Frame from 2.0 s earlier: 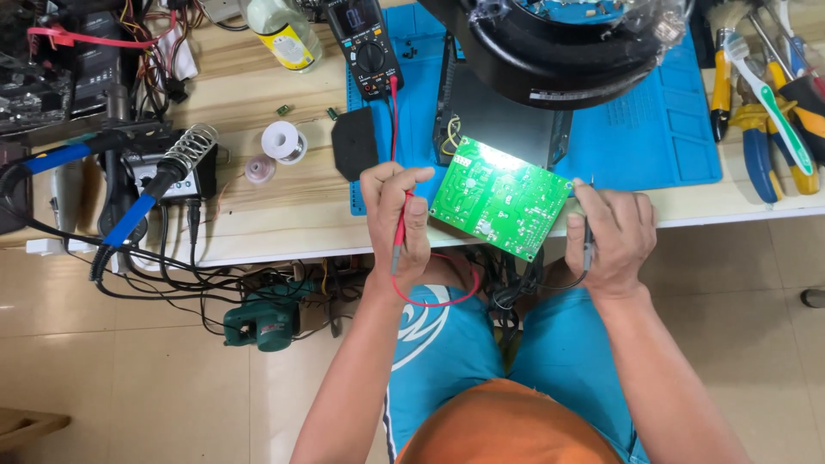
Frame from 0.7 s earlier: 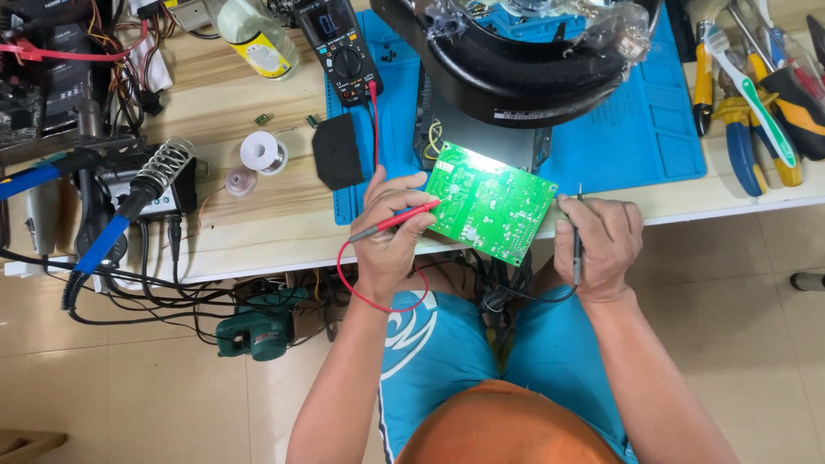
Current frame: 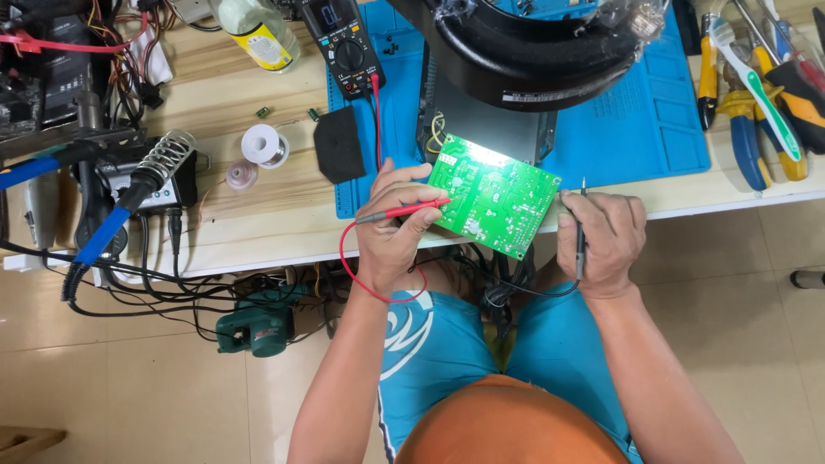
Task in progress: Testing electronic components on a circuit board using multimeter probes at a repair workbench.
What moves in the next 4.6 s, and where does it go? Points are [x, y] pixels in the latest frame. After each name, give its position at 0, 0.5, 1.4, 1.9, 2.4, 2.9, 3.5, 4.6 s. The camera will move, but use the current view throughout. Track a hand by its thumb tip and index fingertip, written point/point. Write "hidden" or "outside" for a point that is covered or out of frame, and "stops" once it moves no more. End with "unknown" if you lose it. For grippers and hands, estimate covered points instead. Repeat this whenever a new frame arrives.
black multimeter probe: [581, 236] [580, 237] [581, 236] [581, 235] [613, 245] [537, 261] stops
left hand: [443, 211]/[438, 195] [438, 206]/[435, 194] [430, 202]/[429, 189] [447, 212]/[442, 197] [447, 211]/[449, 210] [446, 211]/[445, 204] [455, 220]/[453, 207] [441, 208]/[443, 200]
right hand: [560, 215]/[562, 192] [559, 217]/[560, 194] [560, 218]/[562, 195] [559, 218]/[562, 194] [598, 228]/[603, 202] [499, 250]/[504, 235] [507, 254]/[513, 243] [509, 251]/[515, 241]

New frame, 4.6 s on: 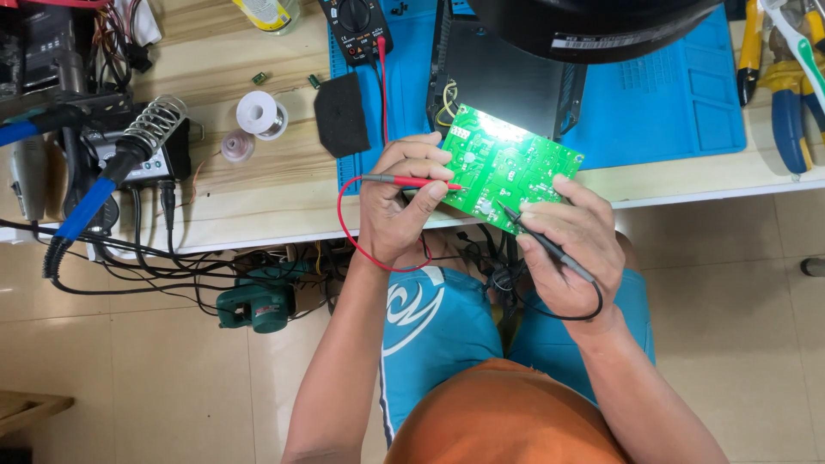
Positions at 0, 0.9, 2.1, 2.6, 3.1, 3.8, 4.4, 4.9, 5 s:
black multimeter probe: [550, 246] [553, 246] [593, 218] stops
right hand: [518, 233]/[525, 222] [523, 237]/[530, 223] [567, 219]/[579, 191] stops

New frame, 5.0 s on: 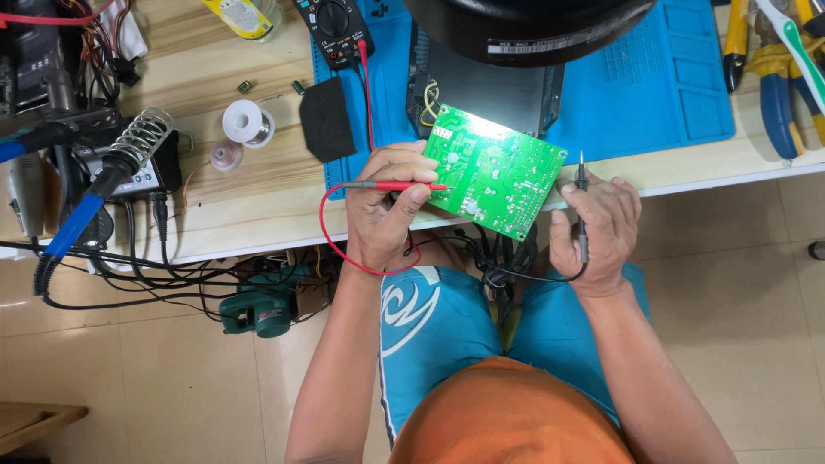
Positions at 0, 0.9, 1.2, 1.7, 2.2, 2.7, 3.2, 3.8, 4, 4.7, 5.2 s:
red multimeter probe: [396, 186] [393, 189] [411, 197] [418, 197] [406, 192] [403, 185] [411, 181] [413, 182] [415, 182] [412, 183] [412, 191]
left hand: [427, 187]/[433, 176] [425, 184]/[428, 171] [451, 189]/[447, 175] [452, 191]/[452, 180] [438, 185]/[443, 176] [436, 178]/[440, 169] [445, 176]/[445, 164] [453, 179]/[449, 167] [452, 178]/[449, 167] [450, 179]/[449, 171] [447, 189]/[447, 181]

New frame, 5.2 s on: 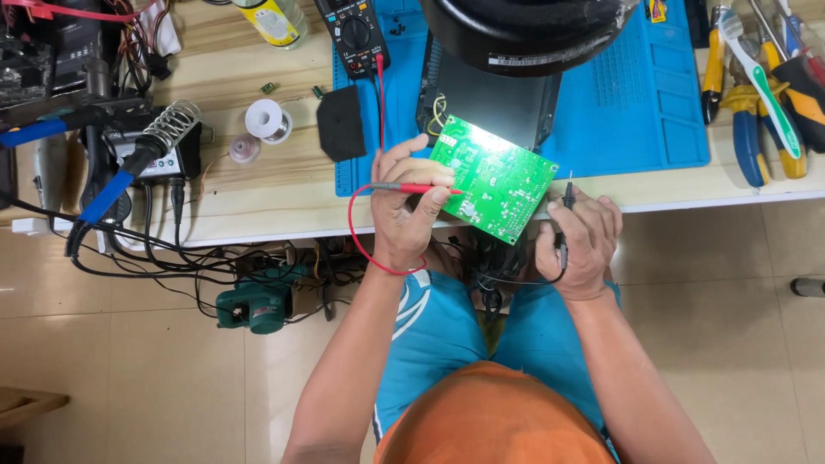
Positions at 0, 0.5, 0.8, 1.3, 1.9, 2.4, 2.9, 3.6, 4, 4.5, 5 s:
red multimeter probe: [416, 188] [425, 201] [419, 207] [415, 206] [413, 207] [412, 207] [411, 206] [414, 207] [418, 208] [410, 201] [481, 213]
black multimeter probe: [566, 223] [566, 223] [598, 231] [532, 254] [529, 257] [530, 258] [542, 262] [582, 225] [576, 226] stops
left hand: [449, 187]/[449, 182] [464, 198]/[457, 187] [453, 207]/[448, 196] [447, 208]/[445, 195] [446, 208]/[445, 197] [446, 207]/[445, 195] [446, 206]/[445, 194] [445, 208]/[446, 195] [448, 210]/[448, 196] [436, 204]/[441, 190] [521, 217]/[513, 199]
right hand: [545, 221]/[550, 204] [544, 222]/[550, 204] [582, 240]/[586, 200] [505, 250]/[504, 229] [503, 250]/[502, 232] [503, 251]/[502, 233] [510, 252]/[510, 235] [563, 225]/[564, 203] stops

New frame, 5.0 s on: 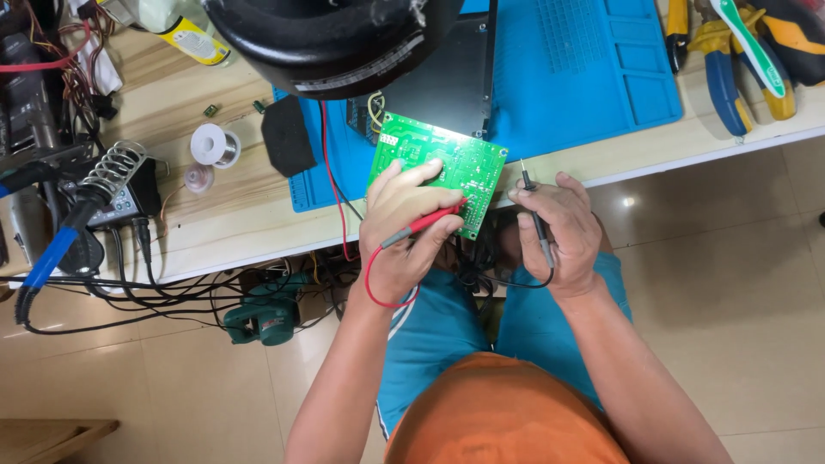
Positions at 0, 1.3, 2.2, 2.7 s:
red multimeter probe: [424, 222] [344, 215] [329, 169] [331, 169]
black multimeter probe: [538, 219] [533, 220] [434, 164] [431, 164]
green circuit board: [438, 174] [431, 179] [409, 183] [407, 179]
left hand: [466, 220]/[457, 201] [373, 202]/[369, 187] [355, 156]/[351, 143] [354, 151]/[356, 141]
right hand: [519, 213]/[517, 193] [515, 218]/[514, 199] [407, 155]/[412, 142] [404, 153]/[409, 150]

